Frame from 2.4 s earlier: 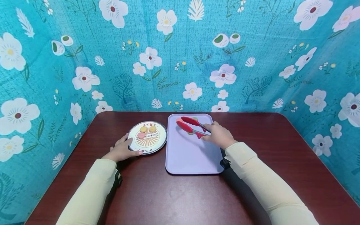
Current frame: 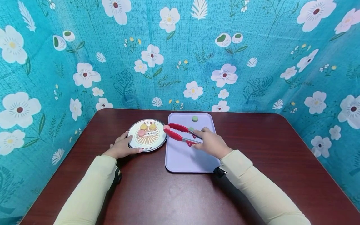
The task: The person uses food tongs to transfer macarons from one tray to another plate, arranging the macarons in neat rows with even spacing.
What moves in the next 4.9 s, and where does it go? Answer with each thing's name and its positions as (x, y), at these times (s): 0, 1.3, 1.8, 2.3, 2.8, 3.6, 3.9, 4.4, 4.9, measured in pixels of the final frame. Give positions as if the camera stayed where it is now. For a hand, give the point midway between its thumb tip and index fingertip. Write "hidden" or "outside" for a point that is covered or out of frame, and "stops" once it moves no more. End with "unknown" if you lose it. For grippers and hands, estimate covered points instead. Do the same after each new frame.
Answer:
red food tongs: (183, 134) (177, 136) (175, 135) (173, 135) (172, 136) (171, 136) (170, 136) stops
pink macaron: (167, 128) (160, 129) (158, 130) (157, 130) (156, 130) (155, 131) stops
right hand: (196, 140) (189, 141) (187, 141) (185, 140) (184, 140) (182, 140) (181, 140) (179, 140) (178, 140)

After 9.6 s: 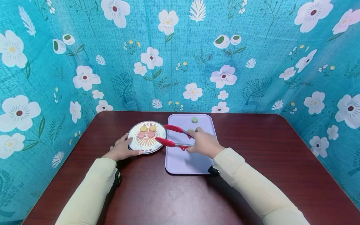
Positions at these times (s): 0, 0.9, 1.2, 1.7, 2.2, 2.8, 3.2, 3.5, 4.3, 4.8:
red food tongs: (177, 138) (184, 139) (186, 139) (191, 140) (194, 141) (197, 142) (199, 142) (200, 142) (203, 141) (204, 140)
right hand: (190, 141) (197, 145) (201, 145) (205, 146) (208, 148) (211, 149) (213, 149) (215, 149) (217, 148) (217, 147)

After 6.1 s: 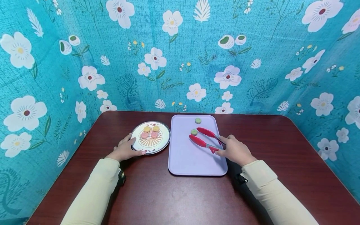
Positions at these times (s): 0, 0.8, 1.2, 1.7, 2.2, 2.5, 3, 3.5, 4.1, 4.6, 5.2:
red food tongs: (208, 140) (209, 140) (209, 140) (208, 140) (208, 140) (208, 140) (208, 140) (208, 139) (207, 137) (205, 137) (201, 137)
green macaron: (194, 132) (194, 132) (194, 132) (193, 132) (193, 132) (193, 132) (193, 132) (192, 131) (191, 128) (189, 128) (185, 128)
right hand: (221, 146) (222, 146) (221, 146) (220, 146) (220, 146) (220, 146) (220, 146) (220, 145) (219, 143) (217, 143) (213, 143)

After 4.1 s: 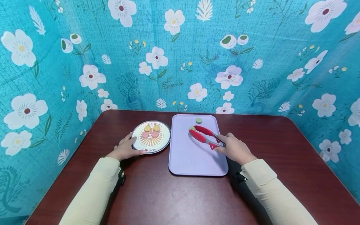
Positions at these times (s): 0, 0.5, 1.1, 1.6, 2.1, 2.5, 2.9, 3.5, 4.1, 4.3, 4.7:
red food tongs: (208, 137) (206, 137) (202, 137) (198, 136) (194, 136) (191, 136) (189, 137) (186, 137) (182, 137) (181, 137) (178, 138)
green macaron: (192, 128) (190, 128) (187, 127) (181, 127) (177, 126) (174, 127) (172, 127) (168, 127) (164, 127) (163, 128) (160, 129)
right hand: (220, 144) (218, 143) (214, 143) (210, 143) (206, 143) (203, 142) (201, 142) (197, 142) (193, 142) (192, 142) (189, 143)

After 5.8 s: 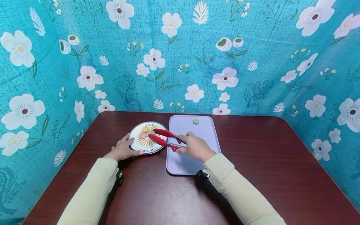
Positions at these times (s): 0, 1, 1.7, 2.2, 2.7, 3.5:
red food tongs: (169, 139) (164, 143) (162, 144) (160, 145) (157, 145) (156, 145)
green macaron: (151, 133) (147, 137) (144, 138) (143, 139) (141, 140) (140, 140)
right hand: (180, 144) (175, 147) (172, 148) (170, 148) (169, 148) (167, 149)

